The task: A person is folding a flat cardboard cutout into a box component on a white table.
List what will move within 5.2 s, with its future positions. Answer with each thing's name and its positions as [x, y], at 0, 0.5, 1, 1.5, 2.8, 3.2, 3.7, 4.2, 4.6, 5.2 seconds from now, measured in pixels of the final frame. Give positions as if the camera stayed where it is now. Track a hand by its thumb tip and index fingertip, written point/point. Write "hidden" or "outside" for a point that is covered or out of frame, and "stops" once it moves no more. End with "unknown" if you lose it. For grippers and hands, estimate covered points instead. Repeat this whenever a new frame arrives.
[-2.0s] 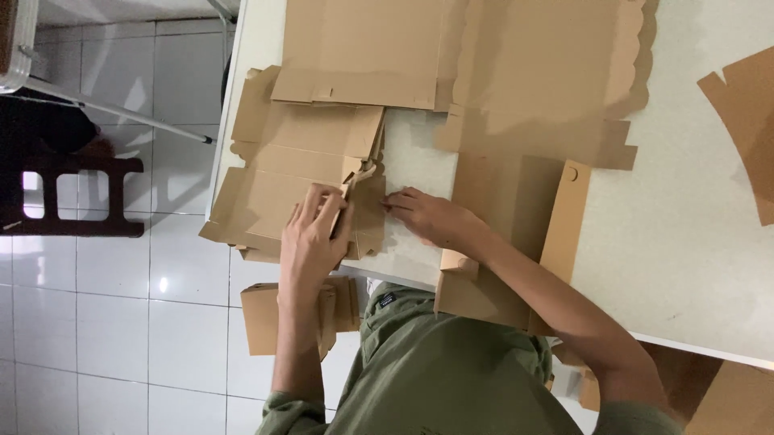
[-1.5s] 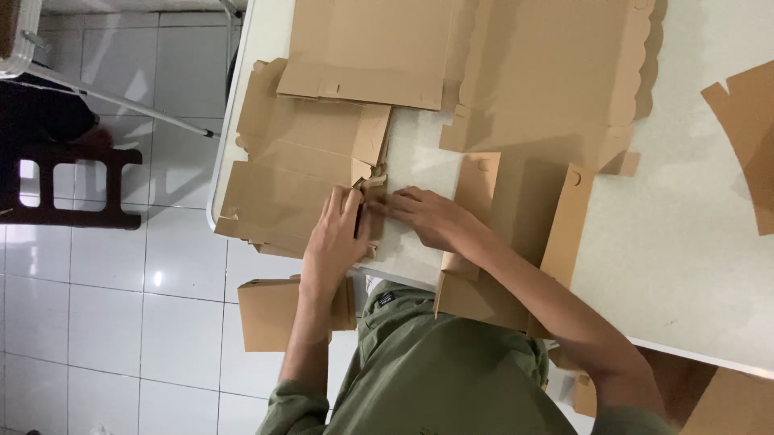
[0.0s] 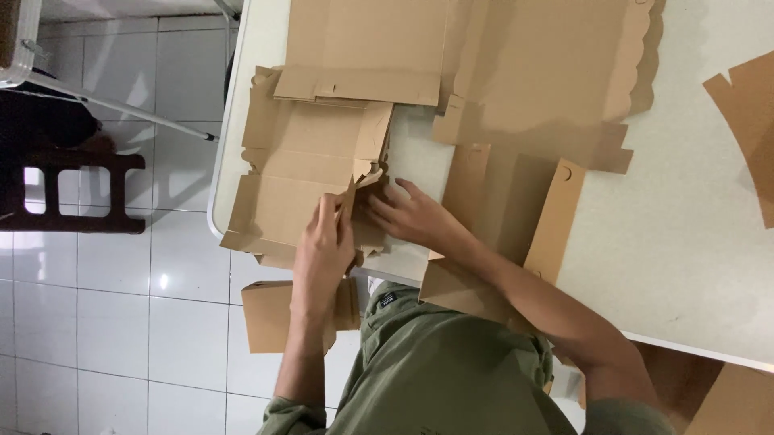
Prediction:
large scalloped cardboard box cutout: [527, 143] [527, 143] [527, 143] [523, 149] [539, 117] stops
left hand: [345, 217]/[346, 203] [341, 210]/[343, 192] [411, 231]/[408, 192] [474, 213]/[476, 173] [500, 176]/[497, 134] [496, 220]/[495, 176] [506, 225]/[498, 178] [484, 188]/[489, 152] [513, 164]/[495, 116] [492, 260]/[476, 206]
right hand: [381, 206]/[376, 209] [388, 206]/[378, 203] [422, 212]/[420, 208] [541, 227]/[559, 189] [540, 181]/[555, 142] [542, 181]/[558, 143] [498, 178]/[489, 151] [481, 238]/[488, 154] [472, 238]/[488, 154] [478, 242]/[489, 156]

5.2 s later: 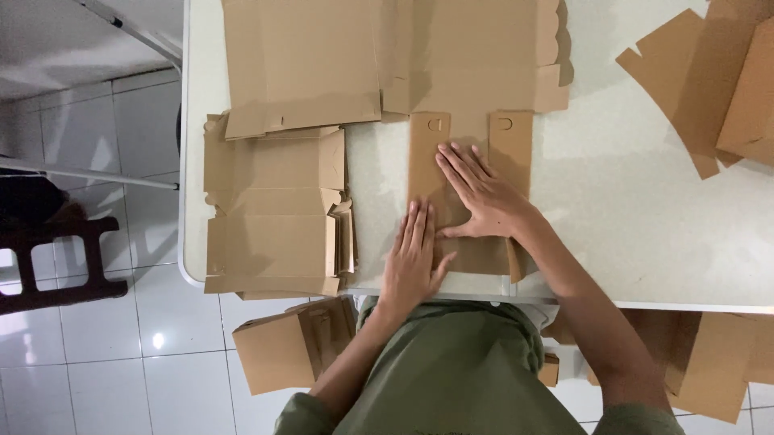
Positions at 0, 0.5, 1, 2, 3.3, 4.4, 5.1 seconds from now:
left hand: [458, 257]/[433, 209] [461, 207]/[433, 163] [464, 165]/[434, 120] [462, 207]/[434, 162] [456, 235]/[435, 190] [506, 237]/[502, 177] [506, 232]/[500, 173]
right hand: [443, 243]/[436, 160] [453, 236]/[437, 158] [437, 243]/[436, 159] [448, 241]/[436, 162] [469, 176]/[461, 129] [515, 234]/[502, 202] [522, 138]/[552, 145]

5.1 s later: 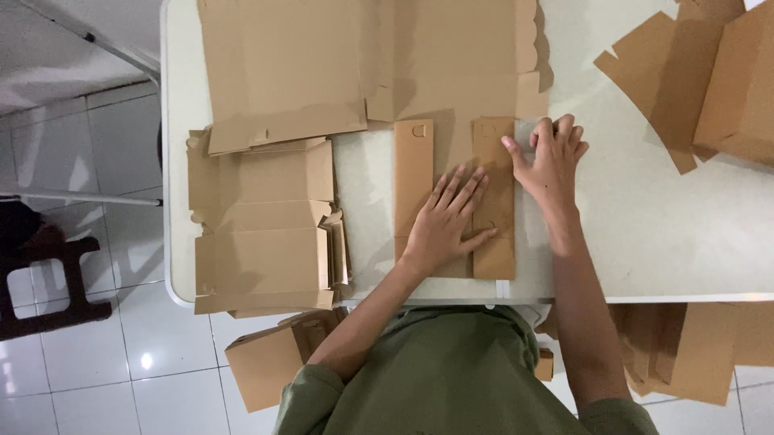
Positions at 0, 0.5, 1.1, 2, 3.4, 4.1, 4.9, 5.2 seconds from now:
left hand: [497, 234]/[489, 177] [495, 231]/[486, 176] [496, 233]/[485, 177] [493, 246]/[485, 178] [497, 243]/[486, 176] [481, 213]/[480, 176] [440, 172]/[420, 135] [448, 177]/[420, 135]
right hand: [507, 140]/[537, 146] [502, 231]/[534, 229] [506, 247]/[524, 225] [483, 222]/[498, 181] [501, 185]/[532, 198] [459, 246]/[469, 182] [413, 252]/[423, 183] [411, 253]/[425, 177]

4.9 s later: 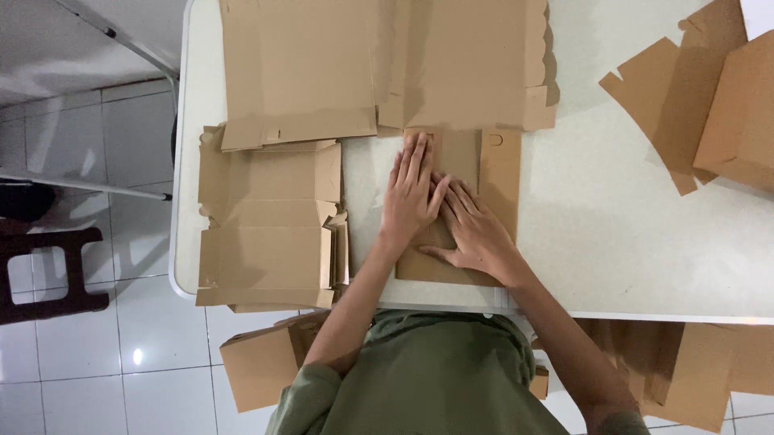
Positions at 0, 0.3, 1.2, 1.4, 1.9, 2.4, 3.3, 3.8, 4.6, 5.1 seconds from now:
large scalloped cardboard box cutout: [463, 127] [463, 130] [463, 129] [465, 129] [464, 129] [462, 130] [460, 132] [485, 129] [429, 149] [408, 169]
left hand: [447, 180]/[430, 142] [455, 185]/[429, 143] [425, 238]/[413, 201] [428, 205]/[417, 170] [433, 173]/[418, 137] [424, 235]/[415, 197] [418, 216]/[386, 178] [428, 249]/[389, 169] [253, 206]/[253, 185] [416, 255]/[399, 207]
right hand: [417, 257]/[430, 189] [415, 257]/[433, 184] [426, 243]/[433, 187] [427, 241]/[433, 189] [423, 244]/[433, 189] [429, 238]/[428, 194] [523, 200]/[540, 168] [515, 207]/[529, 194] [445, 269]/[428, 258] [486, 246]/[480, 231]

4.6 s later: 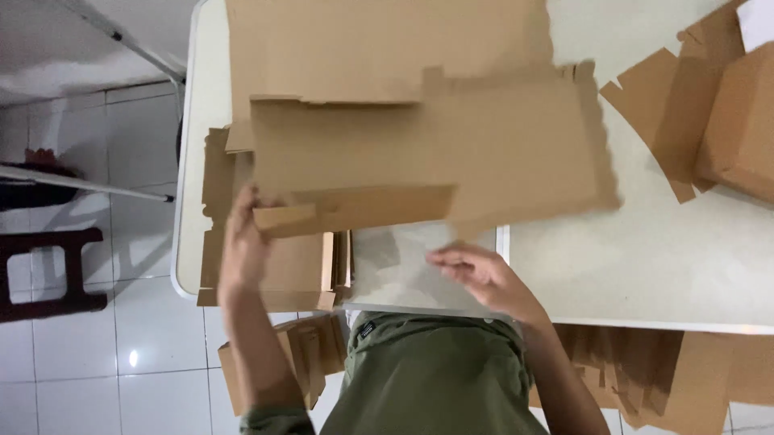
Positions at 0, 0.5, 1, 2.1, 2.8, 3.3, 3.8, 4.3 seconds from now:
large scalloped cardboard box cutout: [433, 151] [412, 171] [415, 160] [408, 154] [407, 154] [408, 156] [406, 152] [403, 146]
left hand: [258, 205]/[258, 183] [420, 256]/[403, 208] [449, 233]/[458, 218] [446, 202]/[450, 180] [437, 207]/[454, 170] [452, 211]/[454, 187] [516, 218]/[523, 187] [501, 203]/[514, 178]
right hand: [448, 270]/[432, 259] [488, 248]/[482, 234] [485, 203]/[484, 201] [463, 217]/[467, 147] [533, 214]/[546, 162] [549, 204]/[546, 156] [548, 213]/[543, 156] [565, 192]/[558, 161]

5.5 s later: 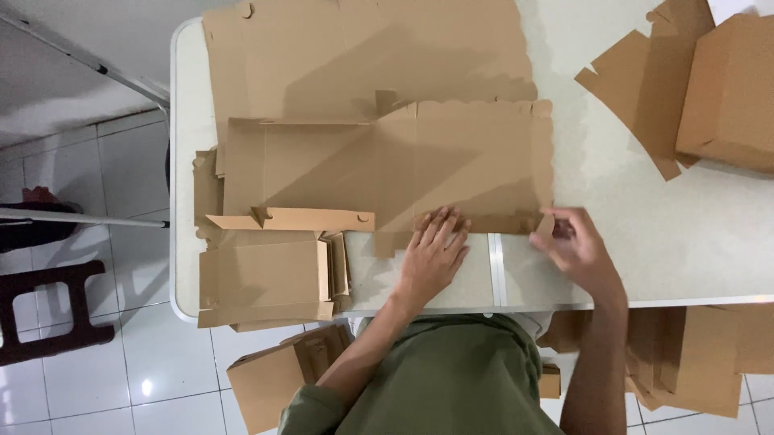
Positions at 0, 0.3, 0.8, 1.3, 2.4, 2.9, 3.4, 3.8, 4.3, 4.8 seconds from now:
large scalloped cardboard box cutout: [387, 174] [389, 173] [390, 169] [390, 169] [384, 170] [390, 170] [389, 170] [394, 180] [389, 190] [396, 133]
left hand: [467, 249]/[469, 225] [466, 250]/[469, 225] [501, 254]/[504, 227] [519, 233]/[535, 217] [516, 236]/[531, 218] [522, 237]/[542, 217] [528, 267]/[534, 214] [381, 248]/[365, 252] [374, 229]/[368, 227] [326, 190]/[323, 170]
right hand: [531, 239]/[544, 209] [545, 256]/[542, 237] [548, 228]/[557, 213] [534, 225]/[552, 221] [526, 220]/[537, 190] [541, 239]/[563, 198] [548, 215]/[554, 197] [544, 193]/[561, 183] [483, 150]/[482, 133] [520, 150]/[523, 154]

